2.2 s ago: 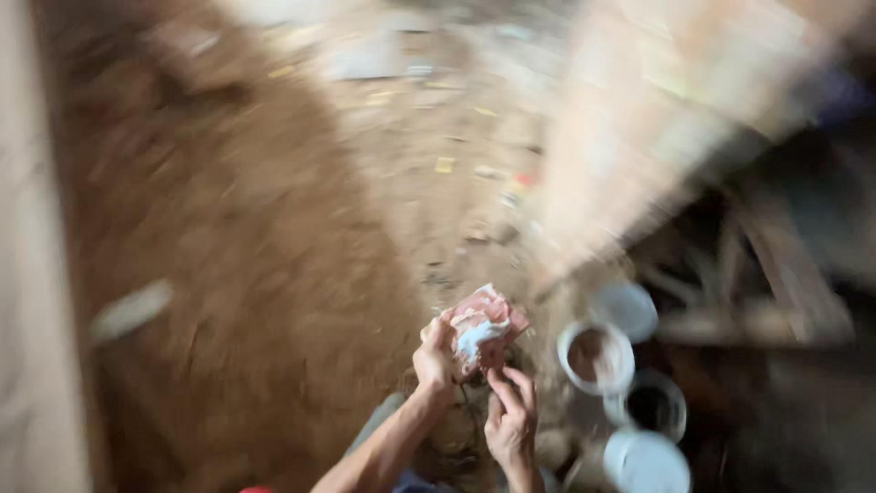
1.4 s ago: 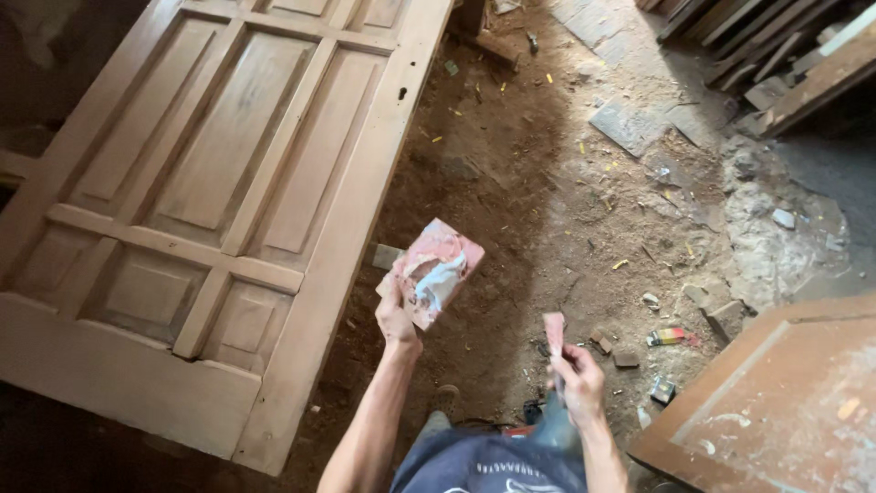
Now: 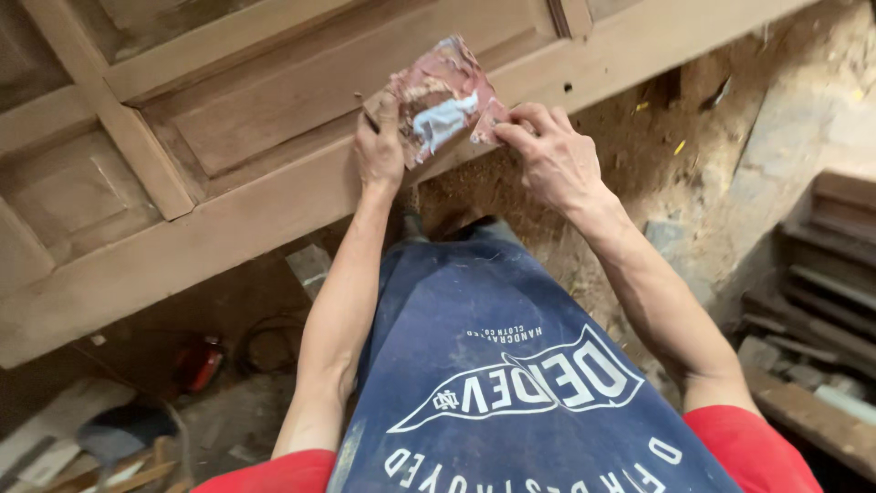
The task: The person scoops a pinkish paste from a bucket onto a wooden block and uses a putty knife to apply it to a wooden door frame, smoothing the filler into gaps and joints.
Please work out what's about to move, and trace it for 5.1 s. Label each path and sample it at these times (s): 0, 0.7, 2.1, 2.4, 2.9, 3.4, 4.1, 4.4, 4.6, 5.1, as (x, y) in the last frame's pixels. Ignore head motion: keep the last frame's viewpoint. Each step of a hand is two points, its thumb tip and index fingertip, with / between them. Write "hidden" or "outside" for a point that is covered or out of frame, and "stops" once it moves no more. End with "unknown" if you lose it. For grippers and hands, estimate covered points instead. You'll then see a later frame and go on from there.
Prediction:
wooden block with pink filler: (433, 104) (429, 98) (433, 98) (427, 95) (430, 97) (433, 92) (443, 96) (439, 95) (442, 91) (448, 92)
putty knife: (498, 127) (475, 100) (505, 109) (497, 61) (480, 38) (485, 82) (513, 127) (495, 85) (504, 95) (464, 131)
left hand: (388, 96)/(383, 100) (387, 94)/(389, 108) (385, 91)/(390, 105) (385, 87)/(397, 109) (387, 87)/(396, 108) (385, 90)/(400, 109) (392, 94)/(391, 109) stops
right hand: (529, 157)/(500, 132) (511, 120)/(473, 105) (533, 132)/(506, 113) (507, 95)/(465, 78) (481, 69)/(465, 68) (505, 110)/(481, 83) (526, 149)/(510, 125) (524, 104)/(493, 89) (538, 125)/(515, 117) (476, 160)/(460, 143)

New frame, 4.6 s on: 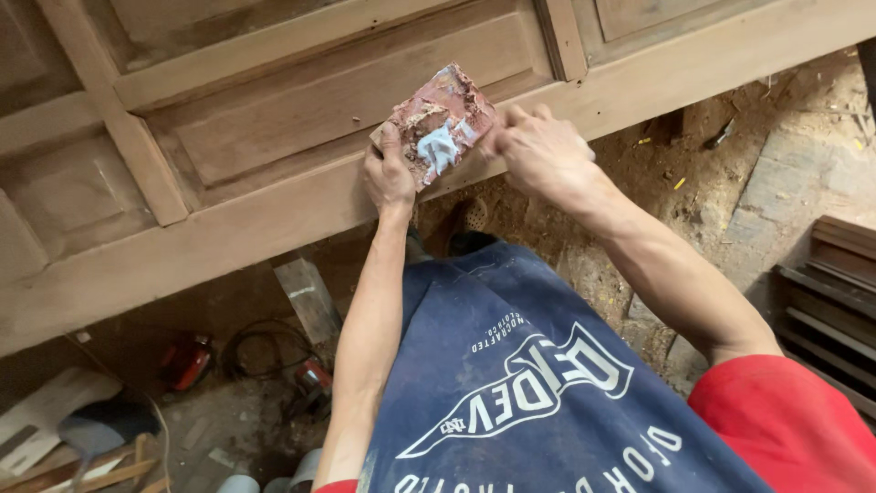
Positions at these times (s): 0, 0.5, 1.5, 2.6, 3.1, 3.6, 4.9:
wooden block with pink filler: (435, 123) (442, 124) (442, 131) (435, 129) (427, 129) (426, 129) (460, 122)
putty knife: (493, 133) (452, 164) (449, 203) (476, 182) (461, 135) (499, 108) (480, 204)
left hand: (386, 126)/(391, 132) (384, 134)/(388, 133) (396, 138)/(402, 144) (390, 134)/(397, 129) (389, 136)/(388, 139) (389, 135)/(390, 137) (435, 152)/(423, 158)
right hand: (524, 164)/(503, 153) (462, 192)/(448, 174) (475, 221)/(465, 203) (493, 205)/(473, 183) (505, 157)/(459, 139) (551, 122)/(504, 119) (508, 223)/(488, 211)

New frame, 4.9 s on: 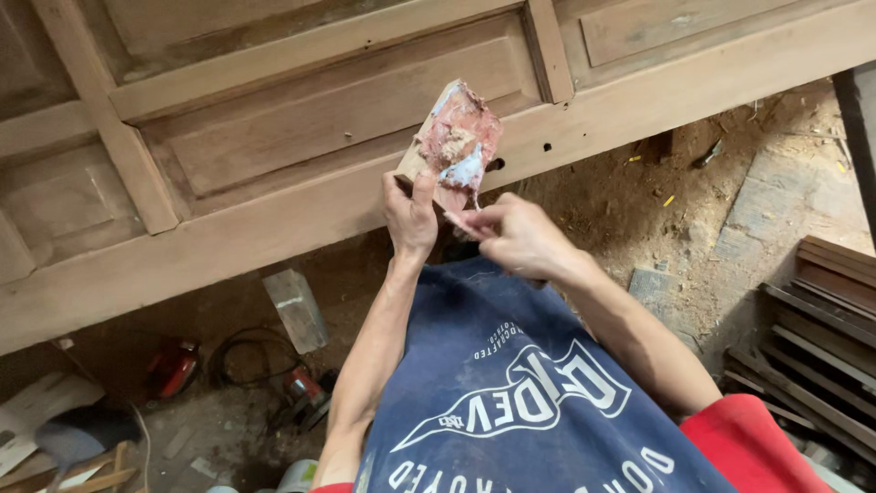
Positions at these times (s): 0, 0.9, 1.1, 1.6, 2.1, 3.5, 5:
wooden block with pink filler: (452, 142) (436, 145) (431, 146) (427, 149) (432, 145) (427, 129) (621, 123)
putty knife: (468, 223) (480, 135) (474, 126) (472, 104) (464, 89) (494, 196) (667, 125)
left hand: (426, 171)/(415, 176) (404, 162)/(398, 156) (403, 161)/(397, 159) (401, 159)/(398, 160) (401, 150)/(394, 153) (385, 136)/(397, 128) (597, 130)/(600, 108)
right hand: (495, 243)/(477, 230) (523, 153)/(476, 147) (502, 136)/(457, 141) (472, 127)/(461, 142) (470, 114)/(454, 102) (502, 210)/(491, 195) (655, 158)/(671, 131)

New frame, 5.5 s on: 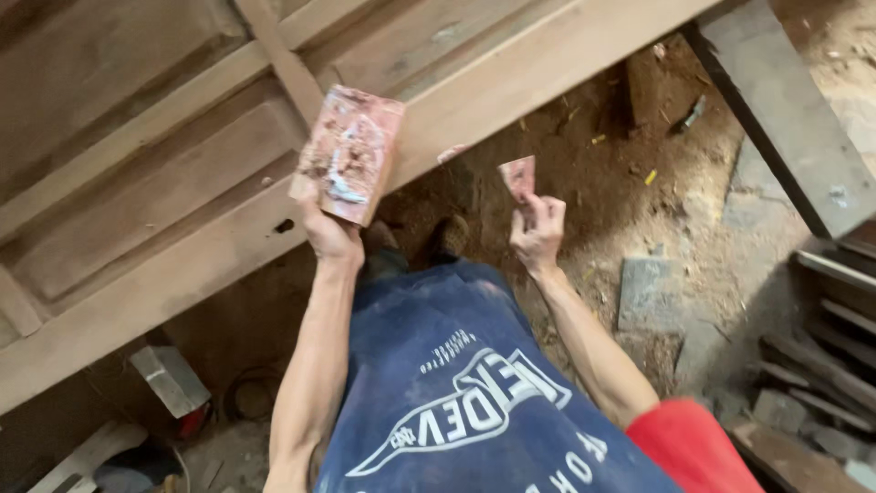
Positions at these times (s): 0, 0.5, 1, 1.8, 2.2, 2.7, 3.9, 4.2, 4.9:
wooden block with pink filler: (348, 153) (360, 159) (347, 149) (360, 166) (359, 171) (380, 165) (216, 158) (235, 163) (219, 161)
putty knife: (523, 192) (487, 154) (512, 145) (501, 133) (526, 175) (517, 190) (379, 193) (332, 172) (342, 170)
left hand: (307, 191)/(316, 167) (316, 185)/(332, 166) (302, 168)/(316, 146) (320, 188)/(329, 163) (319, 188)/(329, 161) (337, 190)/(351, 164) (186, 203)/(200, 179) (208, 200)/(229, 188) (195, 201)/(209, 184)
right hand: (520, 218)/(524, 198) (487, 162)/(486, 166) (508, 166)/(518, 130) (493, 155)/(503, 125) (523, 186)/(531, 172) (519, 185)/(514, 199) (384, 204)/(369, 173) (345, 189)/(319, 155) (351, 198)/(343, 177)

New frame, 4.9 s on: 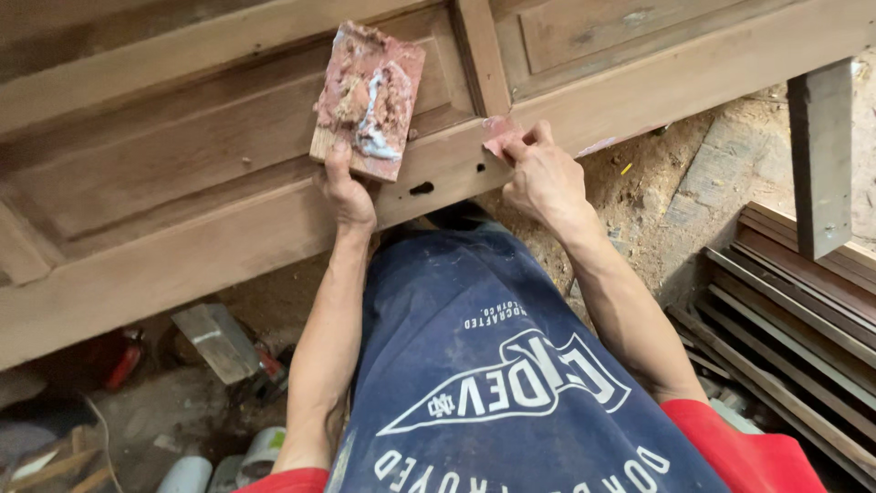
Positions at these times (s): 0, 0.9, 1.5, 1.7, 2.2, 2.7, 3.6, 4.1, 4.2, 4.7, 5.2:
putty knife: (509, 144) (509, 143) (498, 140) (509, 136) (498, 142) (517, 72) (513, 135) (516, 131) (503, 137) (503, 142) (516, 130)
right hand: (517, 177)/(505, 151) (513, 178)/(505, 132) (516, 181)/(495, 162) (519, 177)/(517, 128) (499, 166)/(486, 152) (533, 98)/(501, 77) (524, 162)/(508, 148) (525, 134)/(513, 111) (511, 139)/(498, 137) (506, 155)/(488, 141) (524, 144)/(510, 116)

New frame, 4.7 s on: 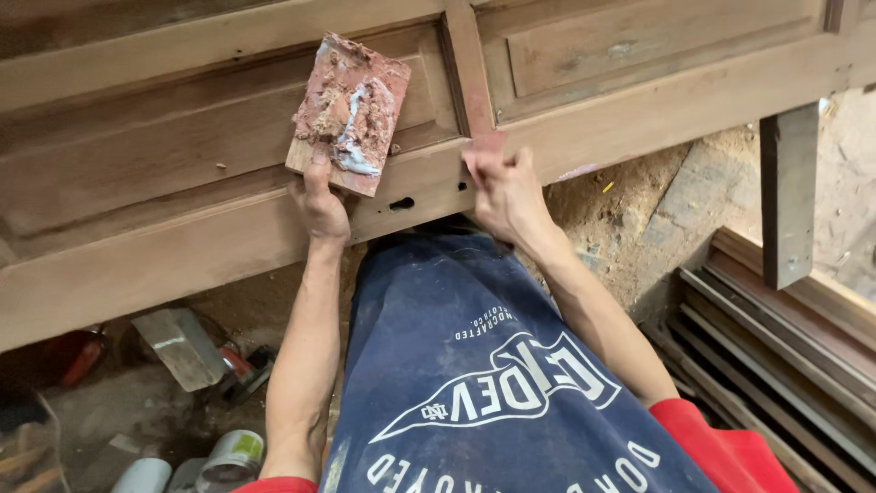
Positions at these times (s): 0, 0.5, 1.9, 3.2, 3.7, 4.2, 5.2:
wooden block with pink filler: (349, 114) (342, 125) (689, 171) outside outside outside outside
putty knife: (483, 162) (496, 151) (598, 185) (737, 168) (757, 45) (754, 56) (754, 56)
wooden panel door: (431, 21) (431, 21) (431, 21) (431, 21) (431, 21) outside outside
left hand: (320, 154)/(326, 130) (317, 158)/(322, 133) (304, 156)/(312, 128) (757, 103)/(753, 86) (688, 14)/(686, 7) (698, 94)/(674, 120) (627, 165)/(607, 158)
right hand: (485, 176)/(467, 161) (503, 167)/(490, 139) (621, 168)/(617, 190) (765, 194)/(775, 187) (837, 62)/(852, 46) outside/(838, 50) outside

